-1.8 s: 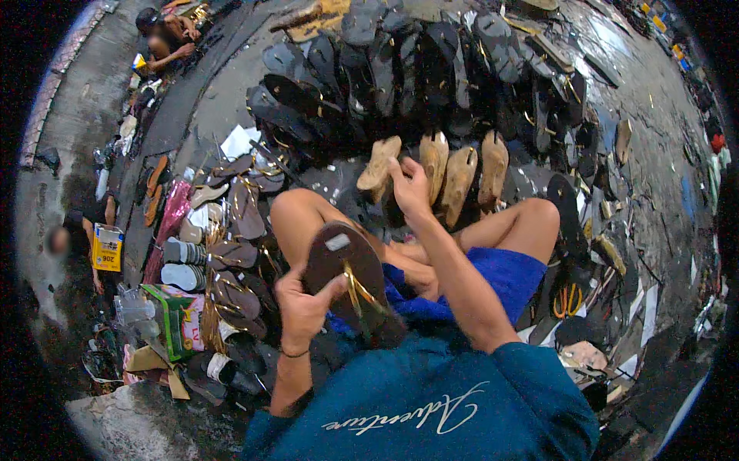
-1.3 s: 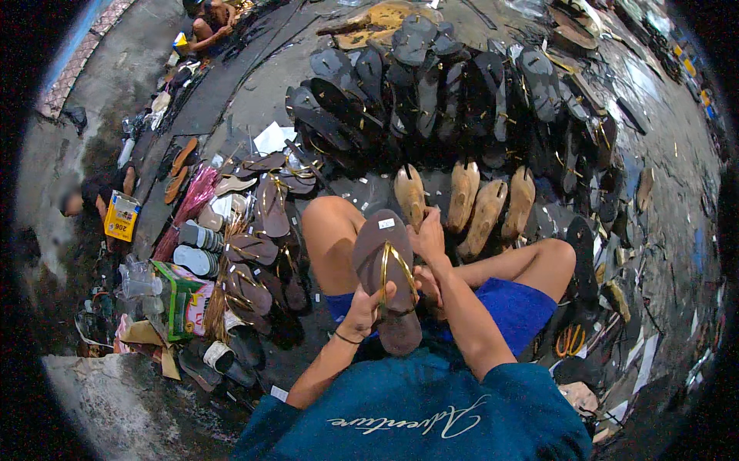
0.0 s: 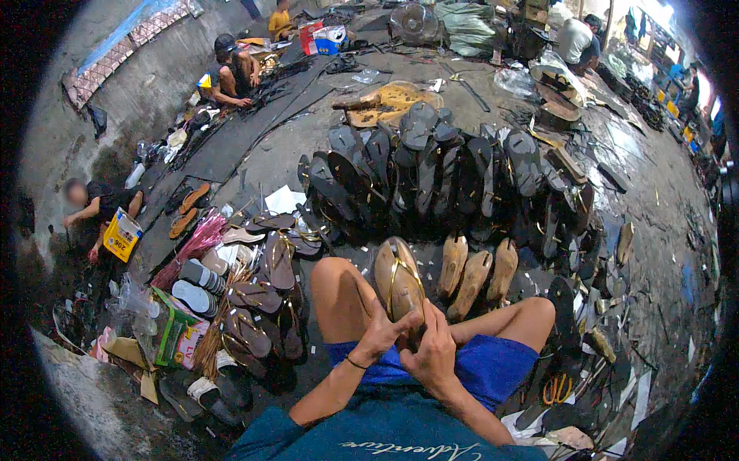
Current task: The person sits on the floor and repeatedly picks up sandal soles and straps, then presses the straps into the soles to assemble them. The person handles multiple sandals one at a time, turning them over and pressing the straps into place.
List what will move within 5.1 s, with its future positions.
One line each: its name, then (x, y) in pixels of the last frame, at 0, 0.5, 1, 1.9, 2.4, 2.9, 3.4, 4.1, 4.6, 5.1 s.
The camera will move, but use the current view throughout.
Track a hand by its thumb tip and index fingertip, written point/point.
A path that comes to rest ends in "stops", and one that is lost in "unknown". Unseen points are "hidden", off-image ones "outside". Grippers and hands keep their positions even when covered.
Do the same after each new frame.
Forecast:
brown sandal with gold straps: (393, 286) (407, 331) (436, 346) (442, 367) (454, 334) (425, 321) (360, 268) (345, 252) hidden hidden
brown sandal with gold straps: hidden hidden hidden hidden hidden hidden hidden hidden (314, 175) (379, 208)
wooden shoe last: (401, 286) (404, 339) (432, 358) (462, 383) (471, 351) (438, 347) (407, 305) (422, 290) stops
left hand: (417, 311)/(383, 282) (388, 361)/(397, 321) (397, 420)/(410, 339) (405, 403)/(417, 411) (416, 361)/(431, 353) (396, 362)/(391, 336) (337, 241)/(355, 246) (336, 260)/(329, 250) (326, 176)/(309, 167) (377, 214)/(362, 204)
right hand: (398, 341)/(429, 302) (427, 368)/(417, 358) (441, 382)/(414, 378) (491, 398)/(462, 372) (467, 368)/(469, 333) (400, 361)/(432, 333) (423, 322)/(427, 302) (411, 237)/(415, 226) (431, 287)/(434, 281) (424, 274)/(434, 250)

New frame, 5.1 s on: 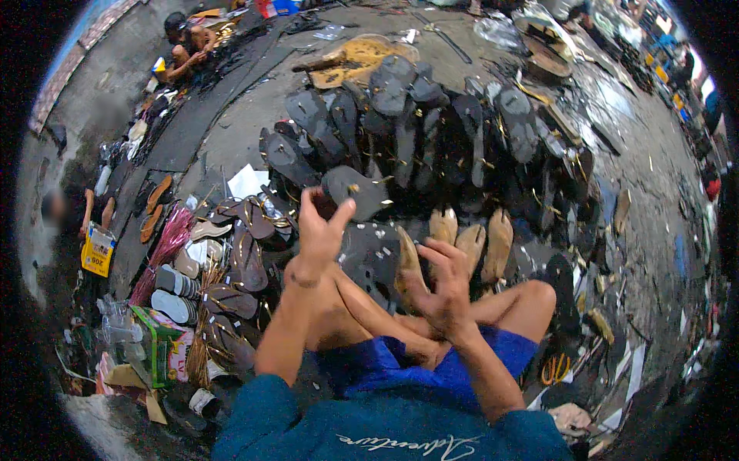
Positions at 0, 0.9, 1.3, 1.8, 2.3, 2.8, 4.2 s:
brown sandal with gold straps: (353, 194) (401, 395) (379, 353) (374, 320) (348, 323) (348, 323) (403, 370)
wooden shoe last: (443, 228) (443, 228) (443, 228) (454, 270) (370, 355) (353, 322) (393, 389)
left hand: (351, 203)/(332, 190) (395, 407)/(395, 391) (384, 353)/(363, 331) (378, 314)/(384, 301) (312, 319)/(363, 303) (315, 315)/(364, 296) (343, 438)/(383, 367)
right hand: (413, 273)/(425, 246) (426, 412)/(416, 391) (428, 290)/(428, 265) (465, 288)/(458, 275) (392, 394)/(407, 351) (357, 350)/(370, 320) (428, 401)/(404, 392)

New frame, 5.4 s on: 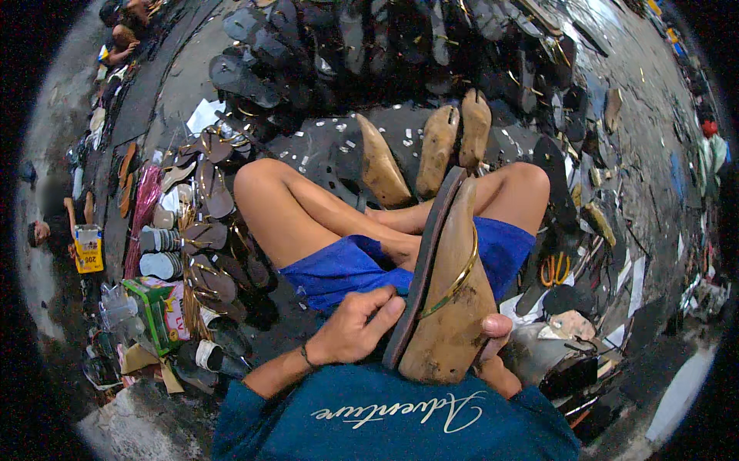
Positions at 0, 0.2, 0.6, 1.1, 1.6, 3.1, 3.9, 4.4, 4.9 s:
brown sandal with gold straps: (424, 267) (422, 276) (468, 265) (387, 228) (287, 165) hidden hidden hidden hidden
brown sandal with gold straps: hidden hidden hidden hidden hidden (368, 105) (358, 300) stops
wooden shoe last: (451, 288) (451, 293) (483, 303) (410, 250) (337, 190) hidden (395, 129) stops
left hand: (398, 303)/(390, 316) (395, 319)/(391, 339) (403, 326)/(424, 309) (370, 285)/(359, 256) (253, 153)/(264, 149) (340, 215)/(334, 190) (357, 323)/(357, 291) (355, 323)/(352, 297) (354, 328)/(346, 312)
right hand: (489, 322)/(434, 277) (487, 332)/(436, 290) (482, 320)/(448, 264) (374, 280)/(394, 234) (373, 222)/(376, 178) (374, 111)/(377, 91) (397, 320)/(372, 291) (390, 324)/(363, 297) (399, 324)/(371, 302)

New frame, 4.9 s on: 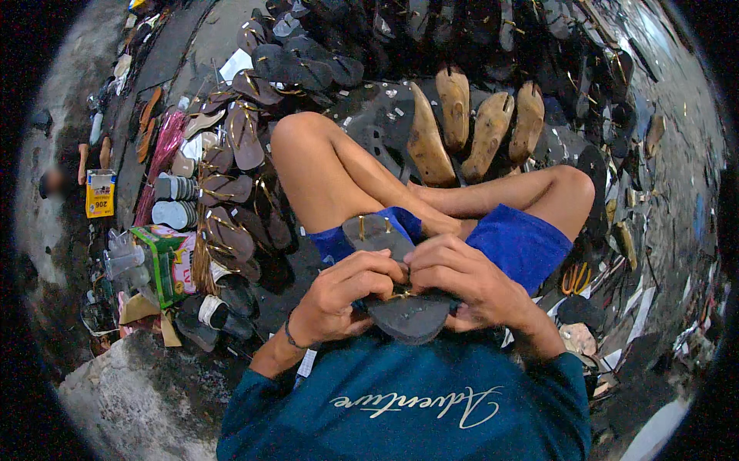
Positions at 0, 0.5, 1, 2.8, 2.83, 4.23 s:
brown sandal with gold straps: (395, 282) (384, 231) (374, 170) (380, 190) (377, 191) (450, 209)
wooden shoe last: (527, 122) (527, 114) (465, 185) (389, 199) (387, 201) (474, 220)
left hand: (389, 312)/(387, 295) (386, 236)/(381, 208) (364, 161)/(382, 149) (344, 210)/(386, 181) (342, 223)/(387, 188) (472, 289)/(423, 199)
right hand: (436, 313)/(415, 287) (505, 125)/(543, 125) (518, 229)/(487, 210) (409, 287)/(440, 227) (414, 293)/(439, 234) (473, 328)/(461, 217)

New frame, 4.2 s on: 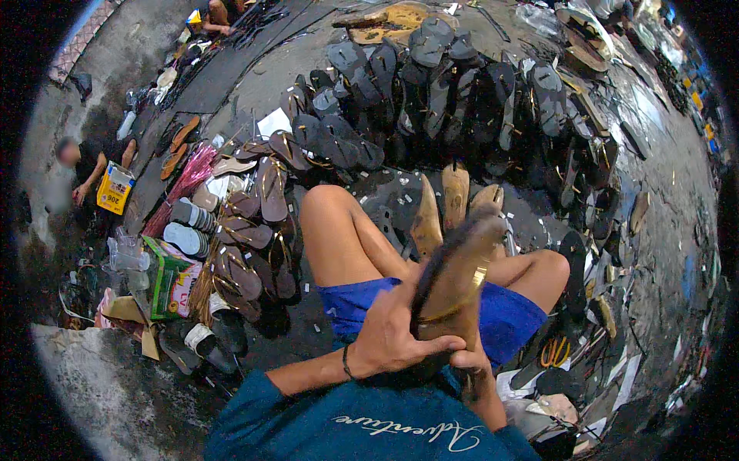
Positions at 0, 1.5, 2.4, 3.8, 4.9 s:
brown sandal with gold straps: (441, 277) (430, 283) (410, 191) hidden hidden
brown sandal with gold straps: (323, 141) (323, 141) (323, 141) (322, 141) (401, 318)
wooden shoe last: (460, 288) (441, 307) (468, 277) (518, 220) (518, 220)
left hand: (453, 337)/(422, 267) (397, 319)/(393, 292) (383, 152)/(430, 159) (318, 141)/(314, 145) (390, 337)/(401, 308)
right hand: (452, 368)/(450, 287) (401, 318)/(434, 279) (488, 304)/(499, 276) (452, 234)/(453, 220) (420, 344)/(417, 304)

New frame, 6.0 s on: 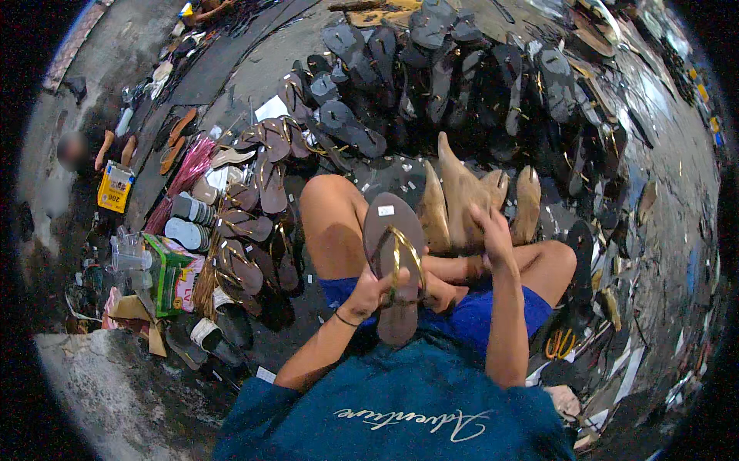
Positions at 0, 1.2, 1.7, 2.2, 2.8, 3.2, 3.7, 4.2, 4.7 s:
brown sandal with gold straps: (394, 265) (404, 223) (408, 237) (424, 304) (408, 248) (478, 299) (488, 316) (455, 266) (441, 257)
wooden shoe last: (464, 198) (407, 216) (402, 239) (397, 320) (407, 246) (476, 323) (483, 344) (456, 289) (440, 277)
left hand: (403, 270)/(406, 243) (414, 254)/(411, 218) (377, 255)/(398, 231) (349, 383)/(399, 301) (439, 315)/(387, 236) (435, 310)/(420, 308) (410, 365)/(408, 377) (399, 308)/(401, 269) (384, 299)/(386, 272)
right hand: (472, 209)/(467, 202) (407, 286)/(434, 238) (414, 310)/(452, 260) (446, 351)/(418, 349) (414, 345)/(453, 280) (501, 353)/(462, 301) (507, 389)/(468, 339) (412, 306)/(443, 266) (409, 308)/(451, 259)

